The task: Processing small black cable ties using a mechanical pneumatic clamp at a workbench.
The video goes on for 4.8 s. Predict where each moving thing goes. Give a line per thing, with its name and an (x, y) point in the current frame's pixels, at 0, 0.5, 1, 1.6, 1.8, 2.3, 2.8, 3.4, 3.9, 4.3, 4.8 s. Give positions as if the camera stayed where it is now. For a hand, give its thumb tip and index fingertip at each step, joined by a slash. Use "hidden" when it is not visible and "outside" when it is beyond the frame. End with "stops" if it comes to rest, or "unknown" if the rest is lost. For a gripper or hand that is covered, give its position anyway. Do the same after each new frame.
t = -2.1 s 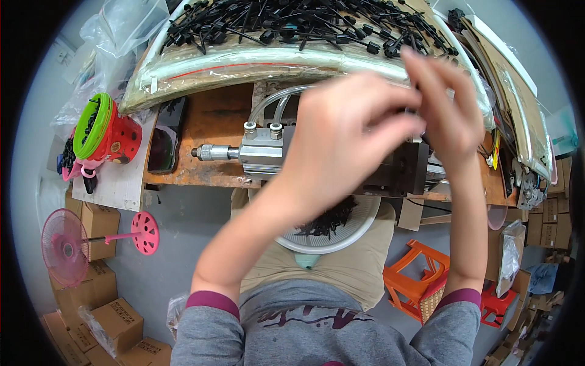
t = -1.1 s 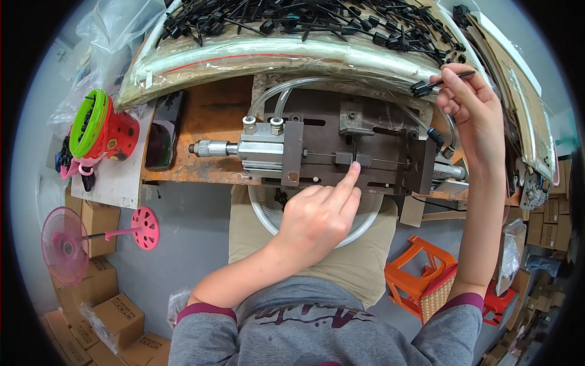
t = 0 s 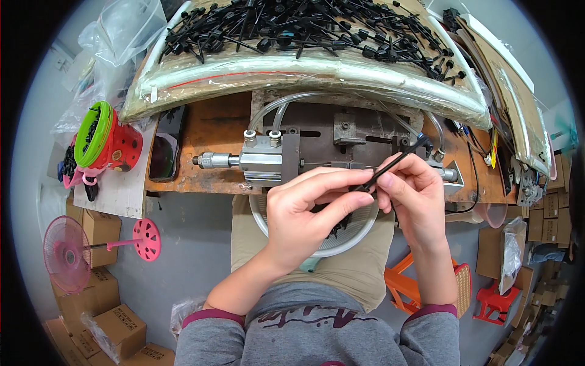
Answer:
black cable tie: (388, 167) (349, 170) (349, 162) hidden hidden hidden hidden hidden hidden hidden hidden
black cable tie: hidden hidden (401, 61) (359, 196) (352, 193) (350, 234) (353, 235) (351, 246) (348, 164) (348, 158) (349, 158)
left hand: (358, 199)/(364, 173) (348, 220)/(350, 203) (345, 212)/(347, 197) (351, 219)/(358, 194) (338, 226)/(350, 204) (337, 266)/(343, 246) (334, 266)/(341, 251) (334, 273)/(343, 254) (342, 215)/(345, 201) (343, 210)/(345, 197) (344, 211)/(346, 199)
right hand: (385, 178)/(380, 169) (414, 58)/(418, 46) (404, 74)/(404, 61) (361, 216)/(363, 197) (381, 207)/(383, 191) (384, 184)/(372, 195) (376, 194)/(363, 201) (368, 211)/(357, 210) (402, 52)/(387, 24) (400, 52)/(398, 34) (417, 7)/(410, 10)

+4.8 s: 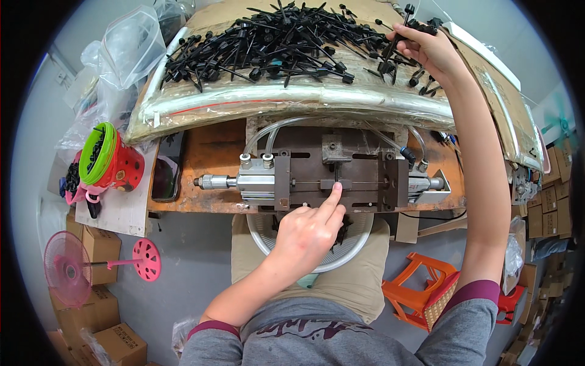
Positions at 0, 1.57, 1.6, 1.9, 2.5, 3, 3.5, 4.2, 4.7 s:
black cable tie: (398, 37) (334, 183) (333, 183) (338, 176) (335, 186) hidden hidden hidden hidden
bunch of black cable ties: hidden (380, 62) (382, 59) (424, 52) (377, 170) (422, 170) (372, 226) (398, 197) (342, 194)
black cable tie: hidden hidden hidden hidden (363, 179) (336, 179) (335, 190) hidden hidden
black cable tie: hidden hidden hidden hidden hidden hidden (360, 236) (338, 177) hidden
left hand: (336, 225)/(337, 214) (332, 235)/(333, 220) (331, 235)/(333, 221) (335, 223)/(337, 211) (349, 232)/(359, 208) (335, 228)/(338, 215) (359, 253)/(362, 221) (334, 227)/(336, 212) (361, 59)/(359, 49)
right hand: (395, 25)/(389, 29) (390, 58)/(383, 47) (392, 56)/(386, 44) (408, 51)/(402, 47) (366, 167)/(355, 162) (399, 167)/(397, 157) (377, 218)/(369, 188) (379, 215)/(397, 185) (347, 230)/(349, 220)

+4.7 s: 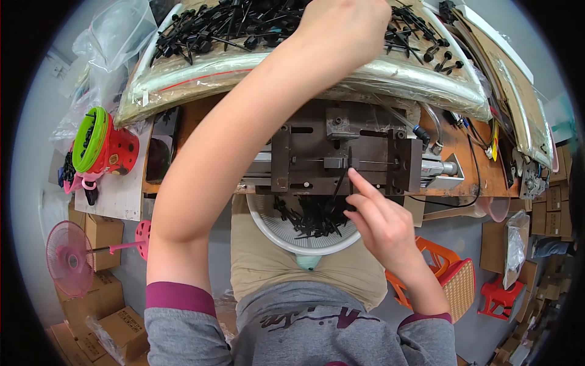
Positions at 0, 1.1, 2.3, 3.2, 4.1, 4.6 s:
bunch of black cable ties: hidden hidden (407, 197) (437, 220) (411, 228) (374, 230)
black cable tie: hidden hidden (390, 131) (346, 157) hidden hidden
left hand: (374, 29)/(372, 18) (344, 214)/(348, 193) (378, 185)/(376, 159) (343, 209)/(342, 194) (102, 26)/(92, 18) (354, 227)/(361, 198)
right hand: (353, 214)/(357, 203) (417, 46)/(386, 24) (374, 179)/(376, 140) (407, 200)/(405, 181) (392, 202)/(397, 199) (366, 209)/(366, 187)

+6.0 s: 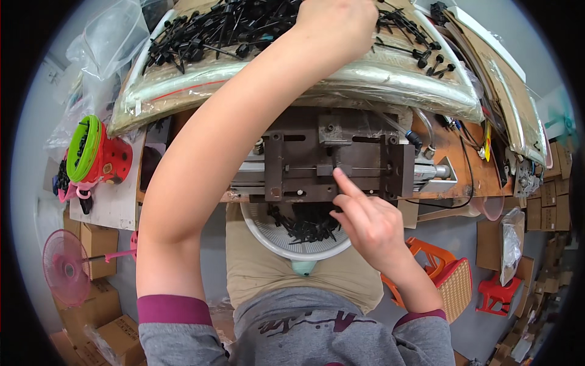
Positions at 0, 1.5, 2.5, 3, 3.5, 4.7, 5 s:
black cable tie: hidden (322, 169) (335, 161) hidden hidden hidden hidden
bunch of black cable ties: hidden (398, 37) (437, 44) (394, 163) (389, 168) (399, 183) (426, 170)
black cable tie: hidden hidden hidden hidden (354, 217) (335, 180) hidden
black cable tie: hidden hidden hidden hidden hidden (371, 227) (344, 208)
left hand: (356, 36)/(348, 27) (315, 230)/(322, 216) (336, 214)/(335, 201) (354, 207)/(365, 178) (344, 248)/(352, 206) (358, 256)/(367, 228) (336, 225)/(340, 216)
right hand: (339, 215)/(344, 204) (416, 56)/(411, 51) (446, 40)/(435, 36) (388, 164)/(379, 160) (391, 162)/(383, 158) (388, 188)/(386, 182) (419, 170)/(414, 162)

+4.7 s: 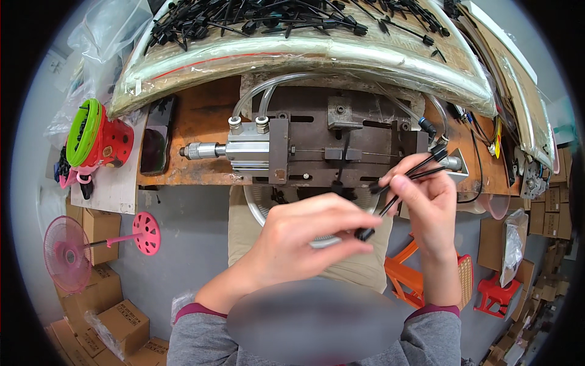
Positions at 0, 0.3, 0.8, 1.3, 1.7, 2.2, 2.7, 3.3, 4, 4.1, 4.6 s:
bunch of black cable ties: (411, 171) (440, 159) (397, 137) (440, 163) (410, 184) (345, 197) (270, 186) (343, 160) (342, 148) (342, 158) hidden
black cable tie: (379, 217) (351, 195) hidden hidden hidden hidden hidden hidden hidden hidden hidden
black cable tie: hidden hidden (369, 194) (345, 153) (343, 147) hidden hidden hidden hidden hidden hidden
left hand: (364, 248)/(376, 218) (342, 213)/(346, 204) (346, 228)/(358, 189) (340, 205)/(344, 190) (341, 204)/(343, 185) (325, 232)/(334, 211) (297, 256)/(265, 211) (347, 215)/(342, 194) (342, 201)/(340, 185) (348, 233)/(347, 209) (351, 273)/(356, 256)
right hand: (399, 176)/(397, 170) (433, 159)/(427, 150) (387, 170)/(373, 139) (433, 163)/(427, 157) (400, 184)/(398, 189) (353, 193)/(338, 188) (280, 193)/(280, 189) (296, 212)/(299, 207) (368, 240)/(377, 240) (371, 232)/(379, 234) (392, 197)/(368, 200)

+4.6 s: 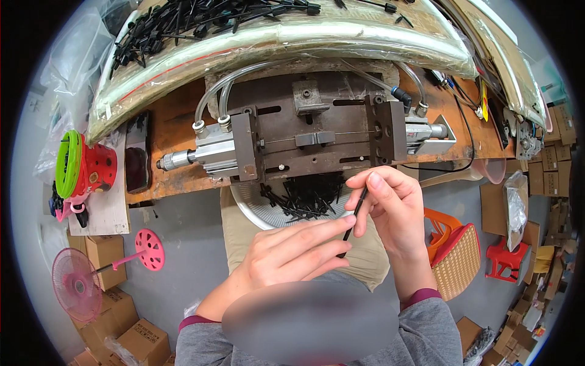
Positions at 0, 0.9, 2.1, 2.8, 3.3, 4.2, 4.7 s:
black cable tie: (354, 218) (309, 148) hidden hidden hidden hidden hidden
black cable tie: hidden hidden (320, 137) (312, 150) hidden hidden hidden
black cable tie: hidden hidden hidden (245, 10) (196, 21) (319, 128) hidden
bunch of black cable ties: hidden hidden hidden hidden hidden outside (381, 71)
left hand: (343, 261)/(345, 242) (319, 213)/(310, 195) (209, 23)/(212, 13) (244, 14)/(244, 3) (210, 69)/(198, 37) (329, 187)/(324, 173) (337, 159)/(333, 99)
right hand: (374, 176)/(349, 182) (408, 65)/(407, 51) (328, 192)/(330, 179) (322, 139)/(330, 116) (271, 13)/outside outside (397, 33)/(385, 33)

